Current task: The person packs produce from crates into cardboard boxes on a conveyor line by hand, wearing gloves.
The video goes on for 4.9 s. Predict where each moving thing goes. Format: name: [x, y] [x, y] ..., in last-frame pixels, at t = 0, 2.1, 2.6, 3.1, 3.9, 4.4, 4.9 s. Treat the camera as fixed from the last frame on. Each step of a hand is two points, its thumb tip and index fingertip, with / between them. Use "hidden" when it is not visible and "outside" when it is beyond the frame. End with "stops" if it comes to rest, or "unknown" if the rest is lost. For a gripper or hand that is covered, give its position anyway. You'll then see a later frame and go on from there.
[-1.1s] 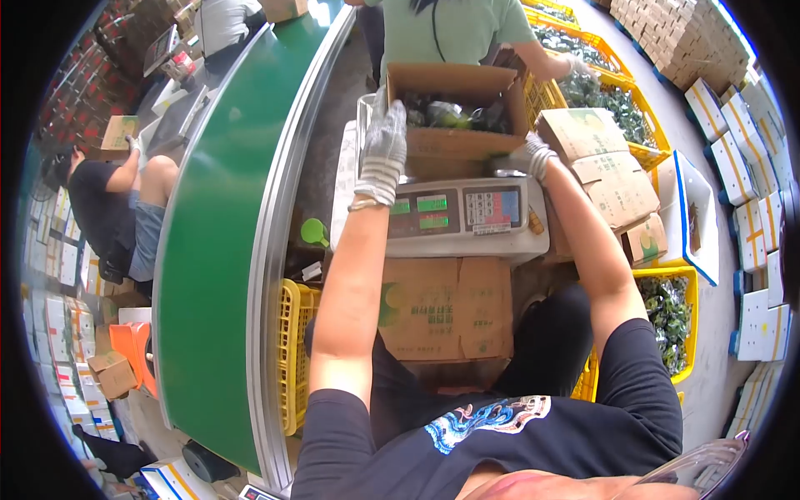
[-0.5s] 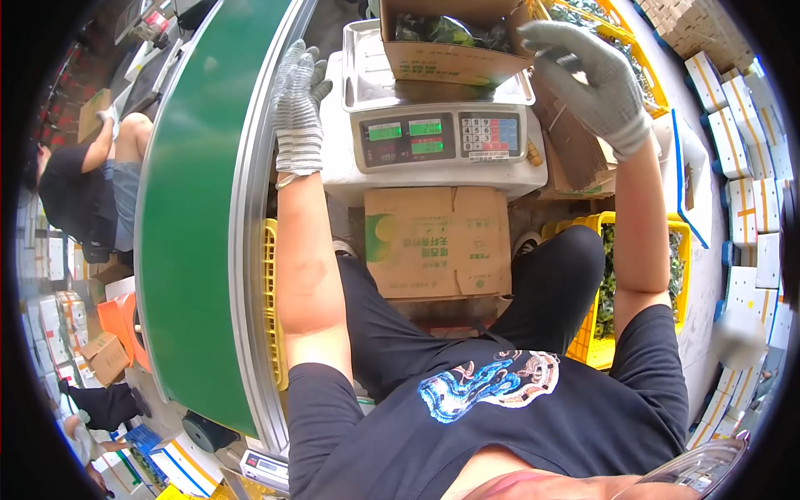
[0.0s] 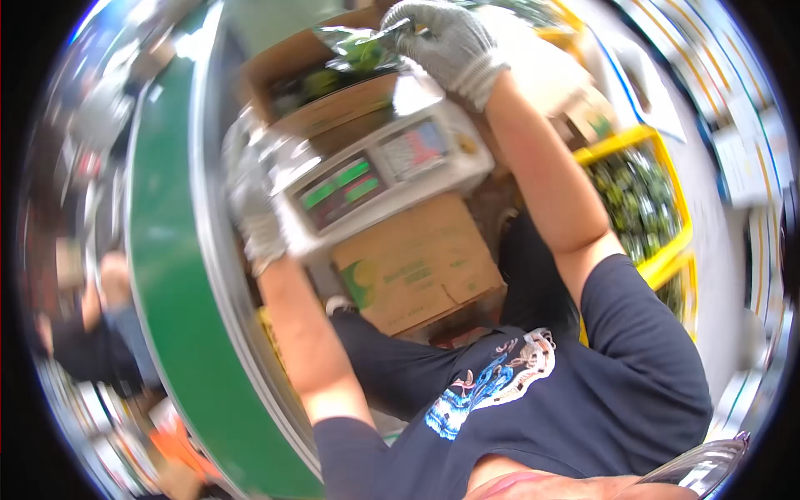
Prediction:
cardboard lime box: [328, 82] [328, 82] [328, 82] [328, 82] [307, 83] [317, 63] [210, 131]
plastic-wrapped lime: hidden hidden [585, 154] [328, 61] [328, 61] hidden hidden
left hand: [262, 144]/[251, 125] [332, 264]/[321, 250] [243, 160]/[241, 140] [235, 151]/[234, 130] [256, 104]/[251, 81] [277, 71]/[276, 57] [144, 175]/[146, 167]
right hand: [404, 43]/[396, 25] [619, 324]/[628, 320] [578, 191]/[593, 150] [374, 79]/[380, 65] [343, 31]/[330, 10] [357, 68]/[333, 43] [272, 149]/[250, 81]

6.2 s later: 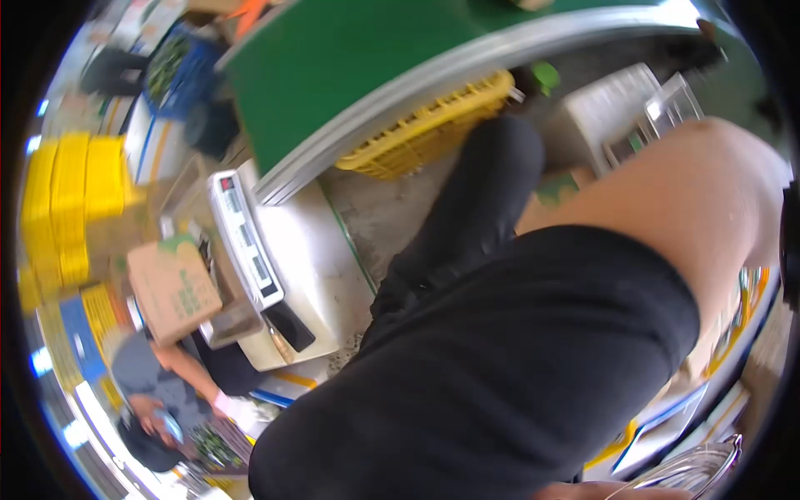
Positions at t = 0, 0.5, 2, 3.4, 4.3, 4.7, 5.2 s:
cardboard lime box: [552, 197] [570, 245] [591, 251] [637, 241] [558, 418] [545, 430] [573, 411]
handful of wrapped limes: hidden hidden hidden hidden [473, 404] [512, 480] [566, 428]
left hand: [753, 253]/[768, 247] [580, 204]/[564, 187] [602, 252]/[597, 203] [655, 312]/[693, 282] [587, 435]/[583, 427] [577, 443]/[571, 437] [594, 419]/[586, 417]
right hand: [588, 281]/[602, 282] [606, 286]/[609, 279] [623, 302]/[670, 286] [483, 432]/[479, 447] [485, 412]/[484, 420] outside [458, 426]/[460, 440]

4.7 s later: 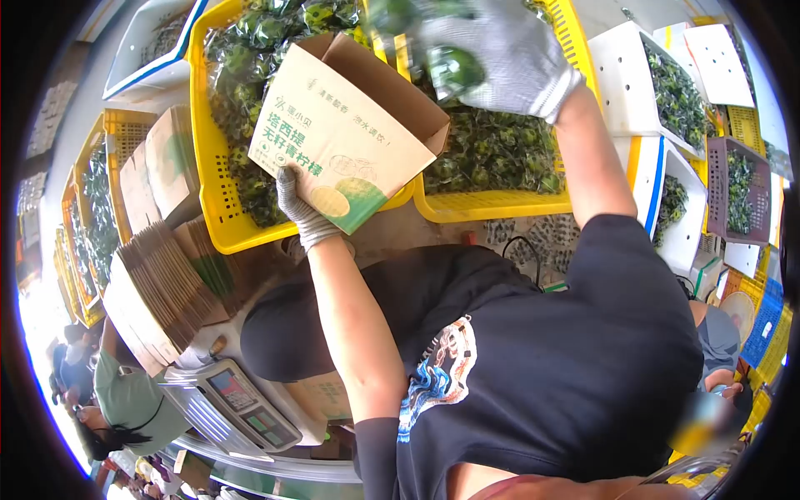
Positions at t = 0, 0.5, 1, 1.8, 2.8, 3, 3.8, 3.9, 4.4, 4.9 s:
cardboard lime box: [350, 131] [294, 148] [313, 132] [357, 131] [264, 167] [283, 166] [262, 182] [256, 189] [248, 219] [255, 239]
handful of wrapped limes: [431, 47] [311, 178] [311, 178] [311, 178] [311, 178] [311, 178] [311, 178] [311, 178] hidden hidden
handful of wrapped limes: hidden hidden [473, 90] [406, 55] [221, 137] [221, 137] hidden hidden hidden hidden
handful of wrapped limes: hidden hidden hidden hidden hidden [437, 97] [171, 268] [171, 268] [171, 335] [181, 322]
left hand: [284, 172]/[296, 140] [259, 208]/[274, 171] [274, 187]/[285, 158] [291, 171]/[301, 143] [255, 205]/[267, 174] [266, 207]/[279, 175] [240, 245]/[241, 196] [238, 253]/[236, 207] [234, 279]/[228, 219] [241, 265]/[236, 220]
right hand: [454, 73]/[423, 27] [488, 128]/[491, 85] [469, 118]/[467, 88] [408, 66]/[388, 18] [415, 128]/[422, 107] [418, 128]/[428, 100] [277, 285]/[205, 264] [199, 319]/[129, 290] [213, 316]/[176, 295] [227, 246]/[173, 233]

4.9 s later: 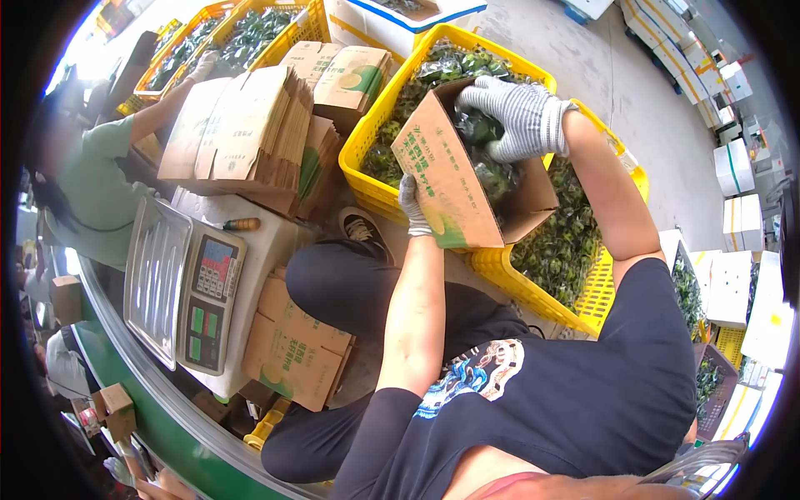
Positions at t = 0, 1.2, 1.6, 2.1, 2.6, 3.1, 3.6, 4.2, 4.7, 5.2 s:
cardboard lime box: [469, 165] [170, 305] [126, 314] stops
handful of wrapped limes: [479, 131] [121, 300] stops
plastic-wrapped lime: hidden hidden hidden hidden hidden hidden [82, 334] [202, 324] [268, 364] [283, 354]
left hand: [404, 176]/[425, 151] [142, 386]/[134, 339] [115, 365]/[104, 358] [117, 381]/[115, 369] [136, 409]/[131, 395] [143, 376]/[123, 372] [144, 385]/[117, 382] [149, 402]/[132, 402] [147, 394]/[131, 392] [142, 388]/[131, 385]
right hand: [495, 145]/[464, 105] [269, 271]/[242, 265] [170, 271]/[154, 259] [99, 276]/[75, 263] [98, 336]/[90, 334] [129, 330]/[124, 324] [82, 325]/[78, 323] [210, 336]/[202, 332] [273, 372]/[265, 359] [289, 356]/[275, 346]

